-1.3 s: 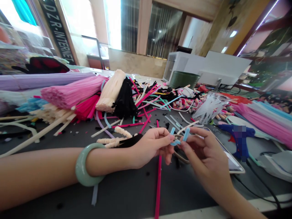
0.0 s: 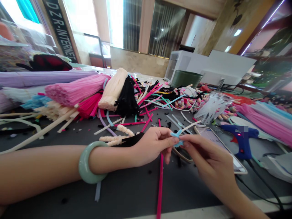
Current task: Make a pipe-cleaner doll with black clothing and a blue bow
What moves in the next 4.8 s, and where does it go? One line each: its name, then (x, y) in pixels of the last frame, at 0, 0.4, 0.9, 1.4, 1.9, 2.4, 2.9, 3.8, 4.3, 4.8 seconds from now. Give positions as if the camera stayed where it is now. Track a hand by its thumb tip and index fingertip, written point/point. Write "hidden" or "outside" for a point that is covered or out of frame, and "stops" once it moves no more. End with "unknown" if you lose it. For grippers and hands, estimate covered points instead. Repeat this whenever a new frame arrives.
light blue pipe-cleaner bow: (178, 138) (178, 141) (179, 149) (180, 148) (182, 147) (184, 145) (179, 145) (182, 145) stops
left hand: (181, 140)/(177, 145) (182, 144)/(179, 150) (183, 144)/(175, 153) (182, 141)/(177, 153) (183, 141)/(178, 152) (181, 139)/(176, 152) (181, 141)/(176, 153) (184, 152)/(181, 146) (183, 152)/(179, 147) (183, 152)/(179, 148)
right hand: (186, 143)/(180, 140) (185, 144)/(183, 139) (183, 144)/(181, 145) (185, 143)/(184, 145) (187, 142)/(185, 144) (190, 140)/(189, 143) (181, 146)/(178, 142) (184, 143)/(185, 144) stops

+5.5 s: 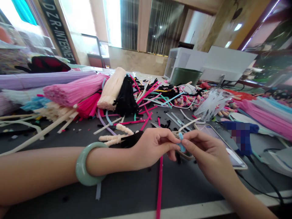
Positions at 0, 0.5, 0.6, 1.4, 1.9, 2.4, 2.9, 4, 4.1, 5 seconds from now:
light blue pipe-cleaner bow: (181, 143) (181, 141) (180, 140) (180, 138) (180, 139) (181, 140) (181, 139) (171, 130) (170, 129) (163, 120)
beige-handled scissors: (184, 156) (184, 156) (184, 156) (184, 156) (184, 156) (184, 156) (184, 156) (179, 145) (179, 145) (187, 140)
left hand: (181, 147)/(178, 146) (182, 144)/(179, 143) (180, 140)/(179, 139) (184, 146)/(179, 137) (182, 147)/(181, 138) (184, 148)/(182, 142) (186, 148)/(182, 142) (173, 131)/(170, 133) (173, 131)/(170, 132) (165, 121)/(161, 126)
right hand: (182, 140)/(182, 142) (182, 140)/(183, 141) (182, 140)/(182, 140) (184, 140)/(184, 140) (181, 139)/(184, 148) (183, 139)/(183, 146) (184, 137)/(186, 146) (180, 148)/(177, 139) (181, 149)/(180, 145) (180, 156)/(182, 135)

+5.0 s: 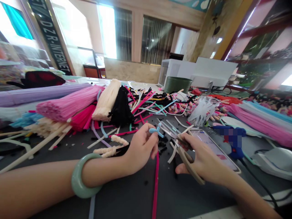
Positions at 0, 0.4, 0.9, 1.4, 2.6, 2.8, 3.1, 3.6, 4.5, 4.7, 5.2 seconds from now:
light blue pipe-cleaner bow: (156, 130) (158, 131) (158, 133) (160, 134) (158, 133) (156, 130) (159, 133) (164, 136) stops
beige-handled scissors: (181, 149) (184, 150) (187, 147) (182, 154) (184, 153) (181, 154) (180, 155) (184, 154) (184, 153) (185, 156) (184, 152)
left hand: (159, 131)/(155, 136) (160, 133)/(157, 138) (160, 134)/(157, 138) (161, 138)/(160, 140) (161, 133)/(158, 135) (158, 130)/(155, 131) (159, 132)/(158, 133) (167, 137)/(163, 144) (166, 135)/(163, 147) stops
right hand: (176, 165)/(177, 143) (177, 158)/(184, 158) (176, 157)/(188, 153) (174, 166)/(182, 155) (173, 164)/(181, 153) (172, 165)/(180, 153) (170, 168)/(179, 154) (173, 164)/(181, 155) (173, 162)/(183, 155) (173, 158)/(184, 162) (174, 160)/(182, 152)

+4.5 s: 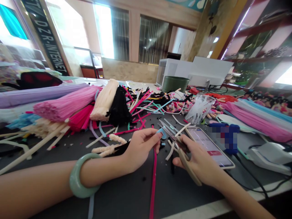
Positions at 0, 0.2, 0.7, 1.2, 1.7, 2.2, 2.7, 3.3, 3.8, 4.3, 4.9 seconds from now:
blue hot glue gun: (228, 133) (228, 133) (228, 133) (228, 133) (228, 133) (228, 133) (228, 133) (227, 130) (237, 127) (229, 131) (207, 142)
left hand: (163, 132)/(160, 144) (162, 133)/(159, 145) (161, 133)/(160, 143) (162, 134)/(160, 146) (162, 132)/(159, 145) (163, 134)/(163, 140) (164, 135)/(161, 142) (165, 137)/(162, 138) (165, 137)/(165, 137) (164, 134)/(162, 140) (162, 132)/(159, 138)
right hand: (170, 158)/(179, 151) (170, 154)/(180, 158) (171, 157)/(178, 149) (167, 160)/(177, 152) (173, 150)/(187, 154) (178, 143)/(178, 137) (205, 135)/(210, 141) (218, 134)/(235, 146) (230, 133)/(246, 144) unknown

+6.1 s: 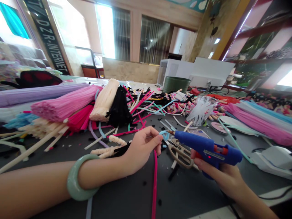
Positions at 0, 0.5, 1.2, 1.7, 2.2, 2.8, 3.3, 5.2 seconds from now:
blue hot glue gun: (210, 151) (209, 153) (208, 153) (209, 153) (209, 153) (208, 153) (211, 153) (228, 134)
right hand: (194, 157)/(193, 156) (193, 160)/(192, 159) (193, 162)/(193, 162) (194, 162)/(194, 163) (194, 162)/(195, 164) (193, 163)/(193, 162) (195, 161)/(193, 160) (218, 157)/(221, 157)

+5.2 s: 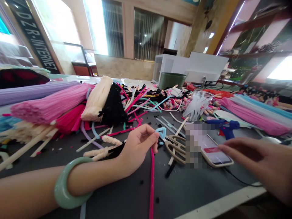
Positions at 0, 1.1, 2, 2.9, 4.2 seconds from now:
light blue pipe-cleaner bow: (161, 132) (167, 139) (164, 139) (165, 142) (167, 142)
left hand: (159, 132)/(155, 139) (165, 139)/(168, 142) (163, 138)/(163, 145) (165, 139)/(162, 147) (168, 143)/(162, 150)
right hand: (215, 152)/(217, 152) (168, 141)/(167, 146) (171, 144)/(168, 142) (175, 147)/(170, 148) (174, 148)/(166, 148)

